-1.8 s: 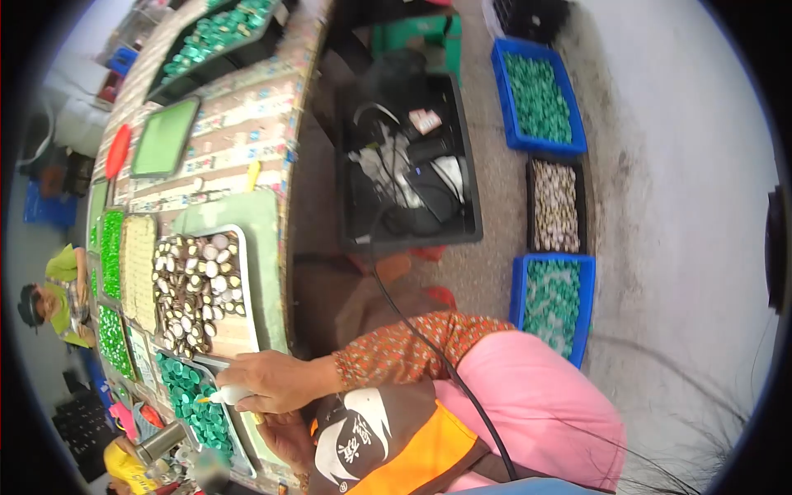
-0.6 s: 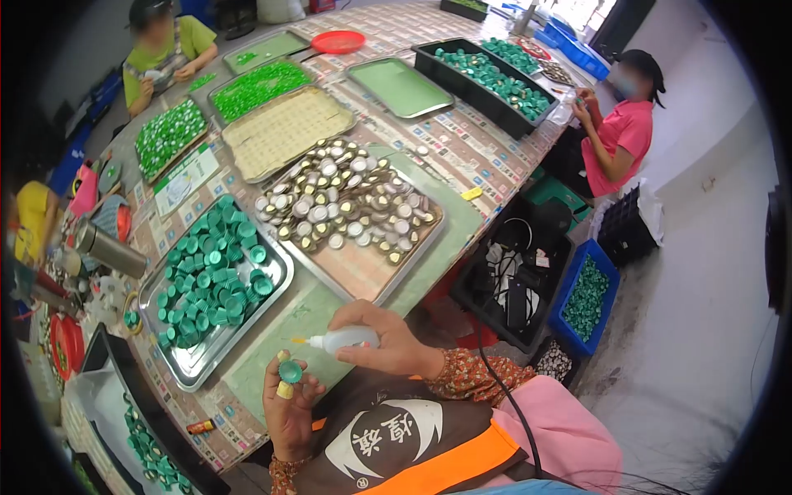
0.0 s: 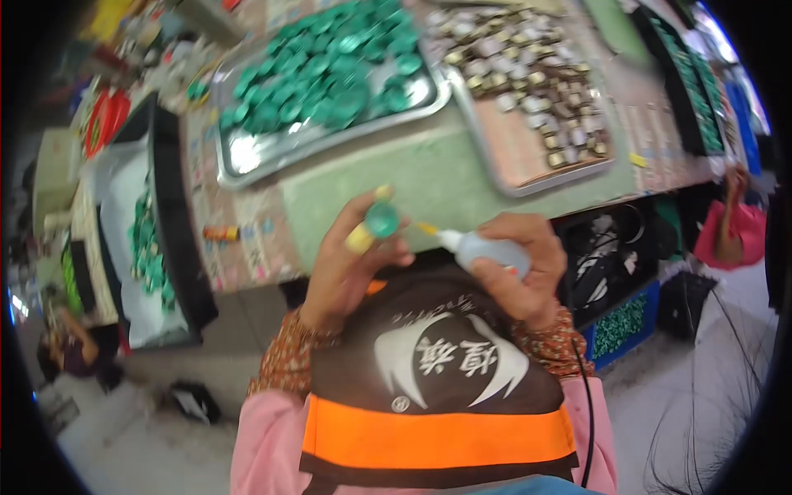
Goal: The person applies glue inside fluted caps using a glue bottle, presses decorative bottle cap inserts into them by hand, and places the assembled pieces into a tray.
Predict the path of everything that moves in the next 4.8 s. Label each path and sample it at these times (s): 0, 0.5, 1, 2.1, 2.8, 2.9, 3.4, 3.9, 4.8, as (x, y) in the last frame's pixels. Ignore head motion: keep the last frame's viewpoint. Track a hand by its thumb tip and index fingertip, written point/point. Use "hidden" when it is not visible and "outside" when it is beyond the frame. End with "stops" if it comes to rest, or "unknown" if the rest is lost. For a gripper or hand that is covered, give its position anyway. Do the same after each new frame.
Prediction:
white glue bottle with yellow nozzle: (489, 254) (482, 277) (469, 275) (470, 264) (465, 192) (456, 177) hidden hidden hidden
green fluted cap: (382, 220) (400, 233) (408, 238) (401, 233) (374, 221) (372, 222) (372, 197) (382, 171) hidden
left hand: (364, 231)/(379, 192) (381, 235)/(406, 211) (383, 236)/(416, 220) (398, 243)/(394, 217) (388, 242)/(360, 207) (385, 241)/(358, 199) (383, 219)/(366, 176) (388, 181)/(379, 155) (378, 169)/(353, 145)
right hand: (475, 264)/(486, 233) (467, 281)/(478, 260) (456, 274)/(460, 260) (456, 261)/(464, 245) (452, 210)/(462, 173) (443, 192)/(455, 157) (447, 163)/(456, 129) (465, 188)/(511, 161) (488, 220)/(510, 191)

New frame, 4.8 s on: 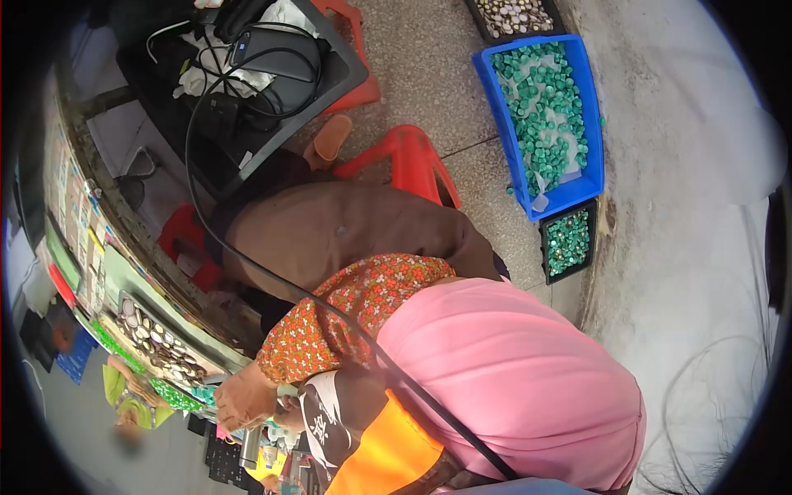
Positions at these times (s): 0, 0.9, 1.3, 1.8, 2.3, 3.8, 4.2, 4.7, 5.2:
green fluted cap: hidden (273, 412) (293, 446) stops
left hand: (267, 416)/(266, 414) (275, 414)/(267, 410) (297, 450)/(288, 444) (294, 448)/(289, 446) stops
right hand: (250, 431)/(232, 424) (247, 402)/(225, 405) (256, 434)/(231, 433) (246, 427)/(224, 430) (271, 431)/(250, 432) (248, 434)/(225, 429) (260, 443)/(236, 436) (258, 437)/(237, 433) (256, 432)/(235, 429)

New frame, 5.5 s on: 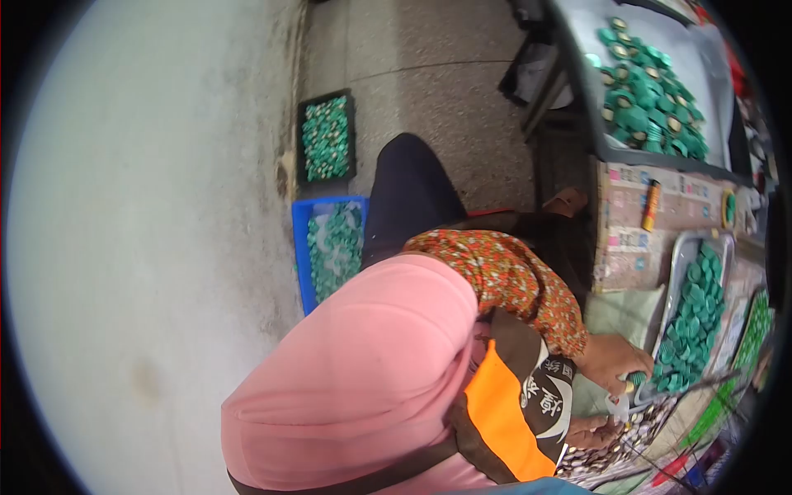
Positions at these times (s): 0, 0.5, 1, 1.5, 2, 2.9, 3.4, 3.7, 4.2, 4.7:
green fluted cap: (637, 379) (637, 378) (637, 371) (640, 371) (646, 363) (646, 370) (627, 394) (621, 389) (620, 386) (624, 381)
left hand: (620, 393)/(642, 375) (621, 389)/(646, 376) (629, 380)/(645, 369) (635, 374)/(651, 364) (643, 368)/(654, 356) (646, 372)/(655, 362) (629, 398)/(636, 386) (627, 393)/(626, 379) (621, 390)/(629, 377) (632, 382)/(629, 370)
right hand: (611, 417)/(623, 424) (607, 424)/(621, 432) (607, 419)/(621, 433) (605, 447)/(613, 449) (597, 451)/(603, 451) (603, 439)/(612, 437) (601, 433)/(609, 436) stops

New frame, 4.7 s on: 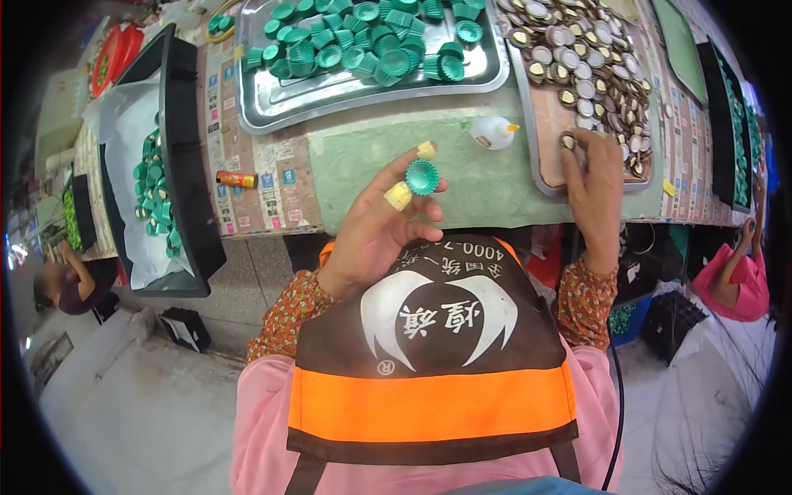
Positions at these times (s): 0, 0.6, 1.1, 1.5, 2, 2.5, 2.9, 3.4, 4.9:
green fluted cap: (422, 177) (422, 187) (423, 195) (425, 196) (425, 196) (411, 194) (410, 199) (408, 199) hidden
brown round insert with cream heart: (568, 142) (451, 194) (431, 197) (428, 196) (427, 196) (412, 194) (410, 199) (408, 199) hidden
left hand: (401, 184)/(421, 149) (399, 186)/(431, 164) (401, 189)/(436, 177) (405, 188)/(438, 179) (408, 193)/(435, 177) (408, 195)/(426, 180) (412, 204)/(419, 188) (411, 205)/(418, 185) (129, 218)/(131, 193)
right hand: (572, 154)/(578, 133) (466, 212)/(459, 171) (450, 218)/(442, 177) (449, 221)/(440, 179) (447, 218)/(437, 181) (431, 216)/(428, 176) (430, 218)/(423, 183) (429, 217)/(420, 182) (533, 180)/(533, 162)

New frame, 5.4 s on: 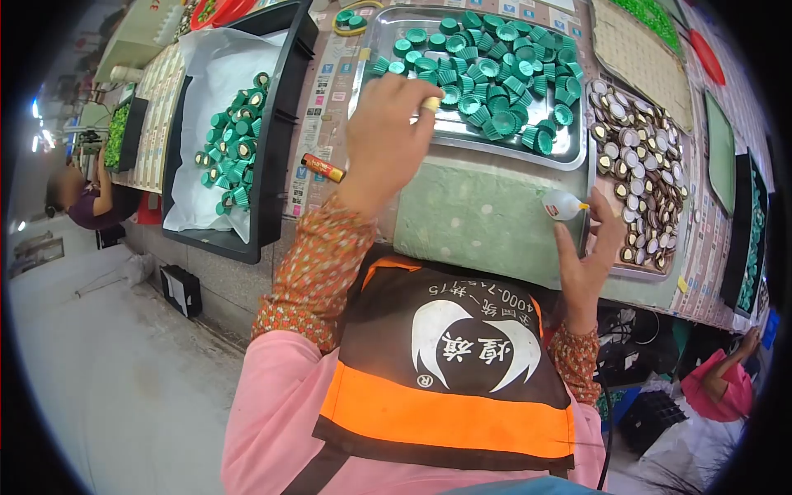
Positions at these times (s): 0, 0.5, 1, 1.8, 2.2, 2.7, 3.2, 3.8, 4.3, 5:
white glue bottle with yellow nozzle: (561, 205) (572, 218) (534, 229) (551, 267) (530, 282) (519, 281) (518, 282) (521, 276) (519, 275) (531, 260)
green fluted cap: hidden hidden (501, 235) (479, 225) (476, 232) (478, 238) (481, 241) (473, 239) (470, 241) (464, 236)
left hand: (432, 107)/(435, 97) (464, 144)/(469, 126) (489, 251)/(495, 212) (473, 235)/(485, 205) (476, 248)/(475, 212) (479, 254)/(478, 216) (481, 257)/(482, 221) (476, 260)/(467, 221) (474, 260)/(466, 223) (468, 247)/(455, 223)
right hand: (563, 226)/(594, 193) (555, 220)/(572, 203) (509, 231)/(527, 214) (541, 269)/(555, 248) (517, 279)/(532, 262) (511, 277)/(524, 271) (513, 275)/(523, 271) (517, 269)/(527, 265) (513, 270)/(524, 267) (525, 258)/(539, 241)

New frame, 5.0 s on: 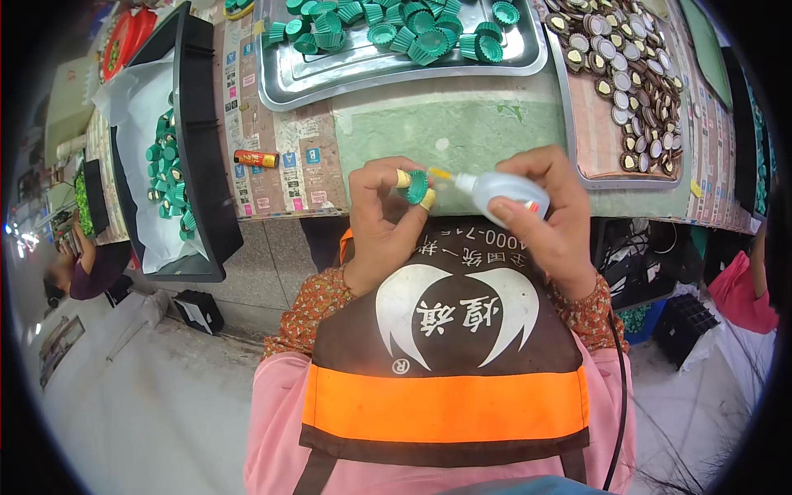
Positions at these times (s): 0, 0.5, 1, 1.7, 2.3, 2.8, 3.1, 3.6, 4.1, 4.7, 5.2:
white glue bottle with yellow nozzle: (505, 197) (523, 138) (510, 104) stops
green fluted cap: (416, 187) (412, 189) (412, 187) (426, 164) (437, 164) (438, 168) (440, 169) (443, 176) (443, 186) (449, 190) (449, 193)
brown round insert with cream heart: hidden hidden hidden hidden (599, 137) (598, 137) (601, 140) (471, 188) (459, 187) (456, 190) (456, 193)
left hand: (426, 197)/(398, 176) (429, 196)/(390, 184) (430, 193)/(389, 177) (429, 185)/(418, 135) (411, 163)/(428, 134) (407, 163)/(433, 140) (421, 171)/(441, 143) (413, 170)/(451, 157) (416, 174)/(457, 169) (425, 176)/(463, 172) (427, 179)/(463, 172)
right hand: (493, 199)/(508, 172) (510, 153)/(523, 107) (499, 118)/(510, 79) (627, 120)/(631, 108) (614, 140)/(614, 122) (596, 148)/(610, 135) (599, 154)/(609, 134) (484, 210)/(479, 167) (479, 205)/(467, 165) (475, 208)/(461, 171) (473, 213)/(460, 174)

